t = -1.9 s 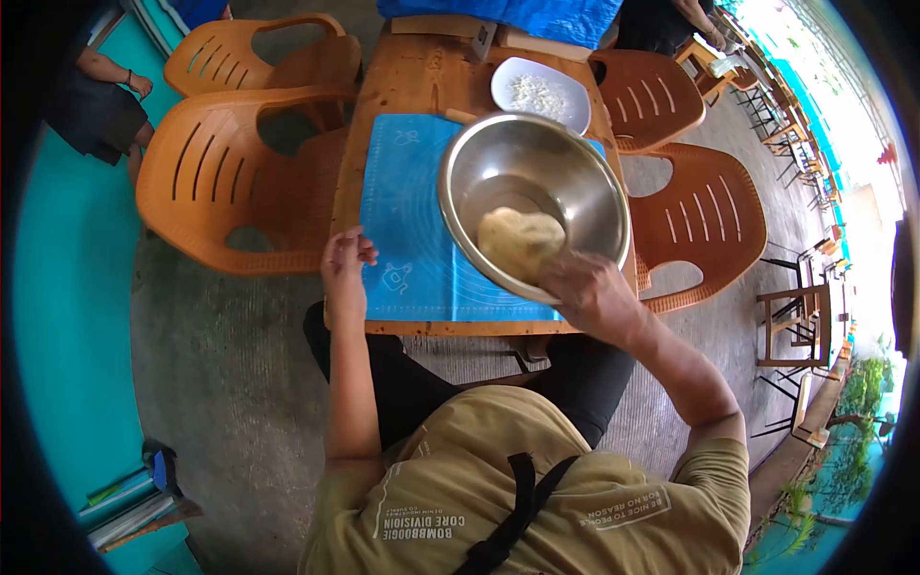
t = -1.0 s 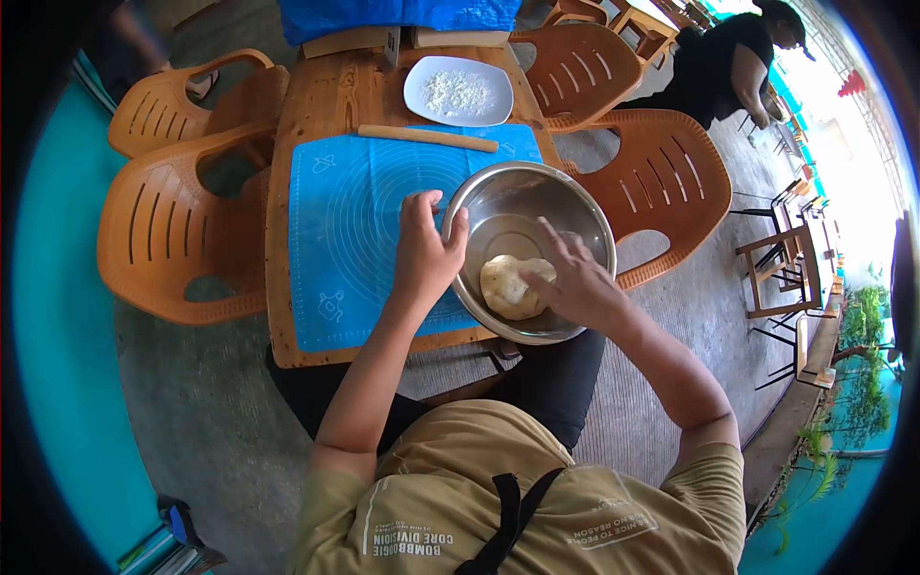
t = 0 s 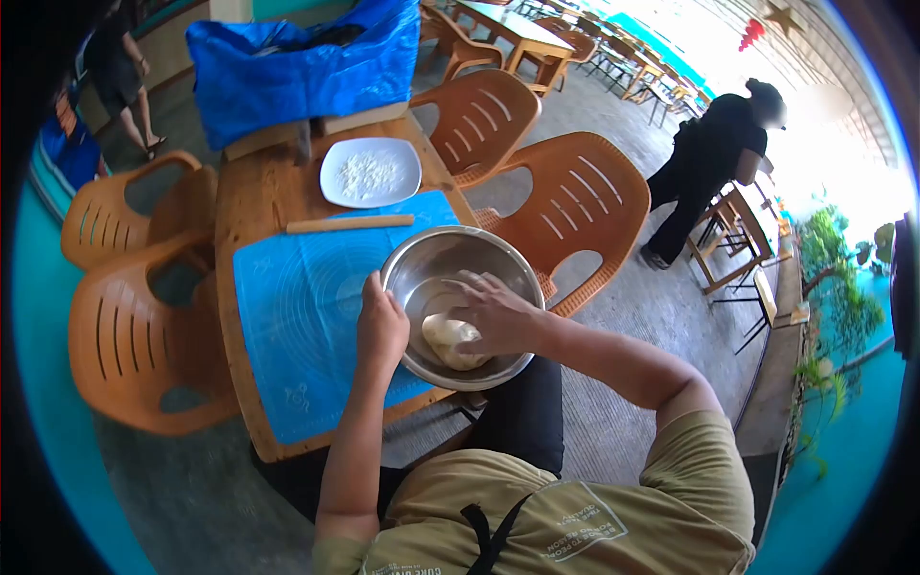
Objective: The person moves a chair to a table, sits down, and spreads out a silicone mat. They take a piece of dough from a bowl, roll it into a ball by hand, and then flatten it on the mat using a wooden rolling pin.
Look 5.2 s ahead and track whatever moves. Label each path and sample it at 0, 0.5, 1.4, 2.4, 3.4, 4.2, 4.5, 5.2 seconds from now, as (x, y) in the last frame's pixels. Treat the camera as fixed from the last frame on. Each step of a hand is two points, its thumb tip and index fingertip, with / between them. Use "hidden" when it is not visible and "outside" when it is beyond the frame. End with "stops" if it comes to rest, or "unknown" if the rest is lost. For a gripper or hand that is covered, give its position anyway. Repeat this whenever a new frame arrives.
large lump of pale dough: (454, 341) (448, 333) (450, 346) (429, 312) (442, 308) (446, 331) (440, 323) (446, 312)
right hand: (460, 343)/(438, 298) (432, 335)/(422, 309) (451, 363)/(447, 320) (430, 334)/(430, 284) (444, 329)/(443, 289) (442, 346)/(453, 281) (445, 328)/(439, 298) (447, 300)/(464, 259)

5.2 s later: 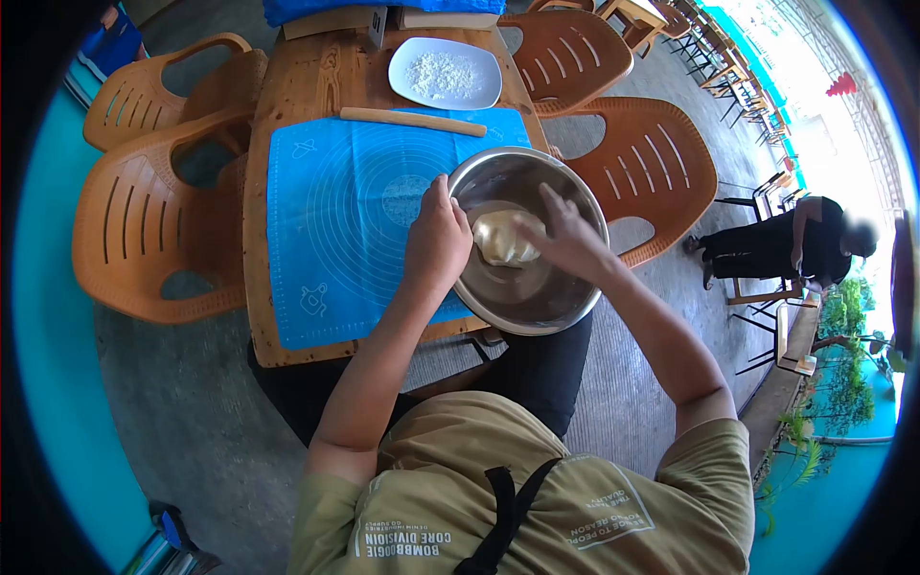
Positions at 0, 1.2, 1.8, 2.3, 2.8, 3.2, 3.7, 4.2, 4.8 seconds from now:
large lump of pale dough: (506, 239) (482, 255) (511, 253) (501, 269) (512, 260) (512, 256) (504, 257) stops
right hand: (513, 225)/(539, 187) (471, 271)/(482, 222) (524, 237)/(531, 222) (492, 280)/(501, 231) (498, 235)/(514, 220) (514, 256)/(511, 225) (496, 262)/(502, 220) (499, 251)/(502, 218) (496, 249)/(503, 218)

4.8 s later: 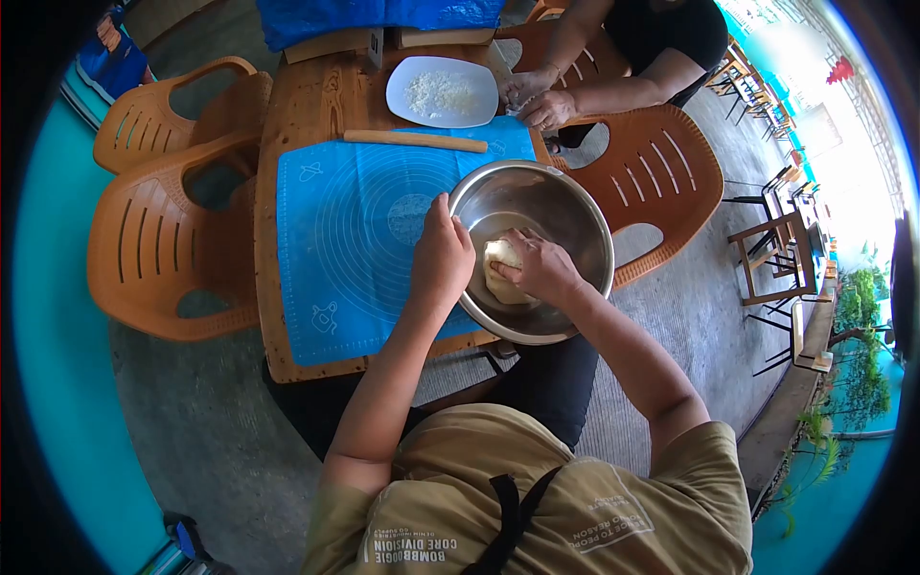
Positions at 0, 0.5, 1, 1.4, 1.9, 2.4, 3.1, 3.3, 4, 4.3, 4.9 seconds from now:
large lump of pale dough: (505, 270) (517, 269) (510, 283) (492, 277) (509, 234) (490, 258) (520, 246) (499, 246) (512, 245) (495, 242) (518, 248)
right hand: (499, 264)/(505, 233) (509, 253)/(516, 229) (502, 281)/(502, 223) (494, 289)/(497, 261) (523, 246)/(527, 220) (485, 277)/(491, 227) (518, 244)/(532, 199) (493, 265)/(501, 217) (517, 242)/(538, 195) (499, 256)/(507, 213) (521, 239)/(540, 191)

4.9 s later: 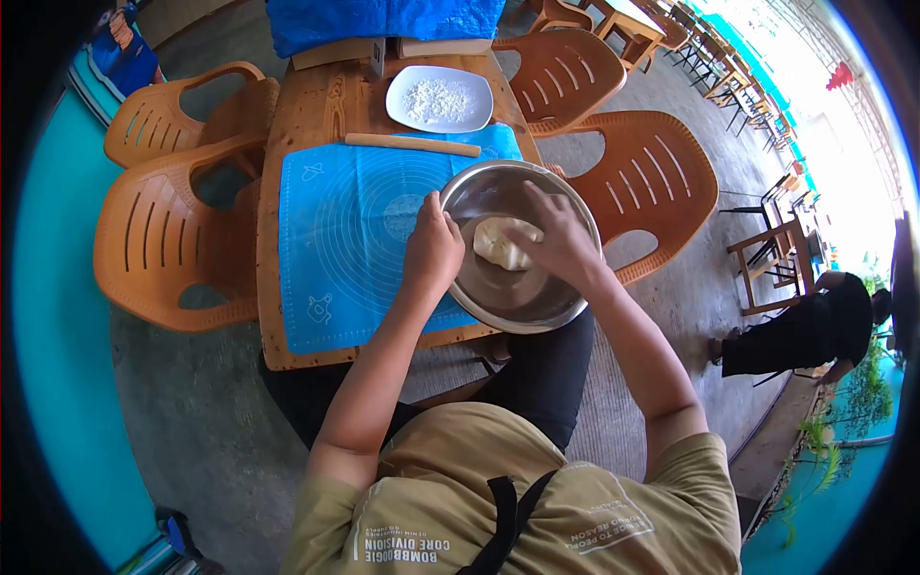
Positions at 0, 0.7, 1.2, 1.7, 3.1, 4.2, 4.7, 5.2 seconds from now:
stainless steel mixing bowl: (519, 247) (518, 246) (518, 247) (517, 245) (425, 169) (298, 102) stops
large lump of pale dough: (505, 243) (506, 225) (484, 245) (504, 255) (425, 200) (300, 112) (283, 117) (298, 122)
left hand: (448, 211)/(434, 190) (447, 212)/(434, 189) (448, 212)/(436, 190) (447, 210)/(433, 189) (345, 203)/(350, 192) (281, 130)/(285, 136) (257, 135)/(241, 127) (263, 133)/(251, 130)
right hand: (507, 234)/(527, 189) (515, 249)/(525, 219) (489, 254)/(495, 215) (517, 252)/(527, 197) (478, 177)/(482, 130) (403, 142)/(400, 128) (290, 99)/(297, 77) (303, 116)/(302, 101)

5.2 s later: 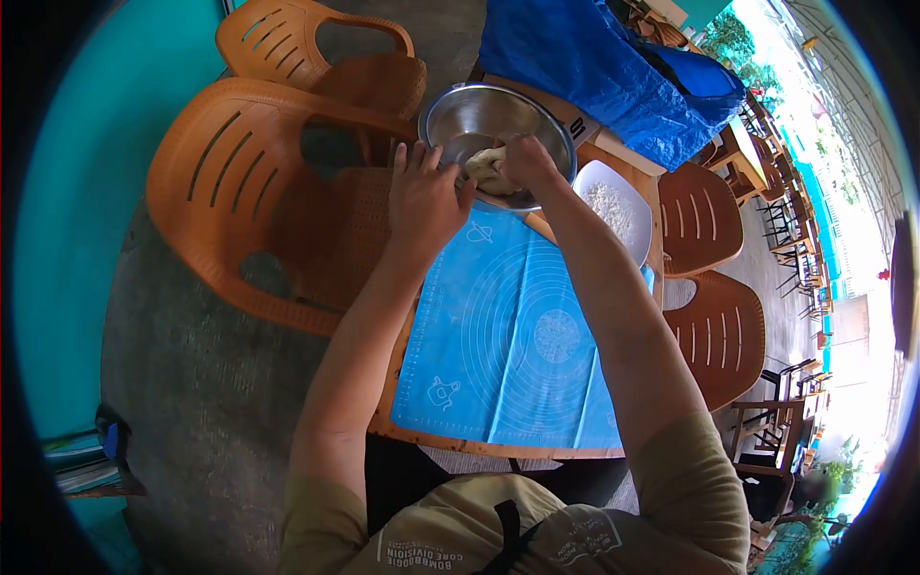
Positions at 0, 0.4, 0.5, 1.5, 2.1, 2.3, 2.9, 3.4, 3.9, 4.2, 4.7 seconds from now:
large lump of pale dough: (490, 170) (509, 165) (509, 162) (507, 167) (509, 177) (506, 179) (506, 179) (507, 185) (516, 184) stops
left hand: (471, 178)/(455, 160) (509, 176)/(483, 121) (508, 180)/(484, 124) (487, 161)/(482, 155) (528, 174)/(524, 143) (529, 163)/(518, 138) (512, 167)/(510, 152) (521, 167)/(517, 141) (518, 164)/(507, 150) (516, 160)/(509, 141) (509, 162)/(503, 148)
right hand: (496, 165)/(499, 144) (507, 155)/(512, 137) (506, 155)/(512, 137) (541, 122)/(542, 116) (532, 128)/(530, 112) (530, 137)/(535, 111) (528, 161)/(526, 134) (534, 137)/(530, 138) (528, 153)/(526, 145) (533, 121)/(532, 141) (524, 141)/(525, 146)

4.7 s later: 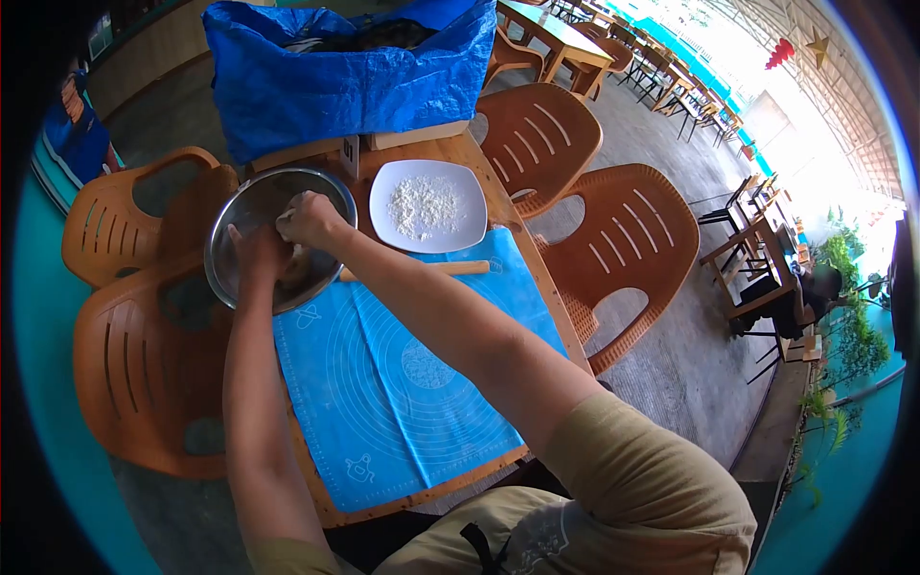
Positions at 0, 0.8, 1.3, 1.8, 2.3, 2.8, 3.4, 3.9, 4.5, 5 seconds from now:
small piece of pale dough: (289, 223) (304, 190) (392, 256) (431, 418) hidden hidden (499, 546) (476, 522) (452, 495) (480, 472)
left hand: (292, 236)/(283, 226) (280, 223)/(267, 229) (266, 181)/(273, 179) (398, 378)/(419, 366) (380, 441)/(395, 381) (458, 497)/(458, 416) (381, 552)/(409, 467) (428, 540)/(438, 450) (367, 481)/(426, 442) (405, 473)/(449, 424)
right hand: (277, 219)/(289, 218) (286, 168)/(294, 178) (399, 216)/(383, 230) (434, 432)/(410, 397) (456, 492)/(438, 426) (491, 548)/(460, 489) (499, 574)/(465, 512) outside (481, 487)/(490, 439) (475, 487)/(477, 461)

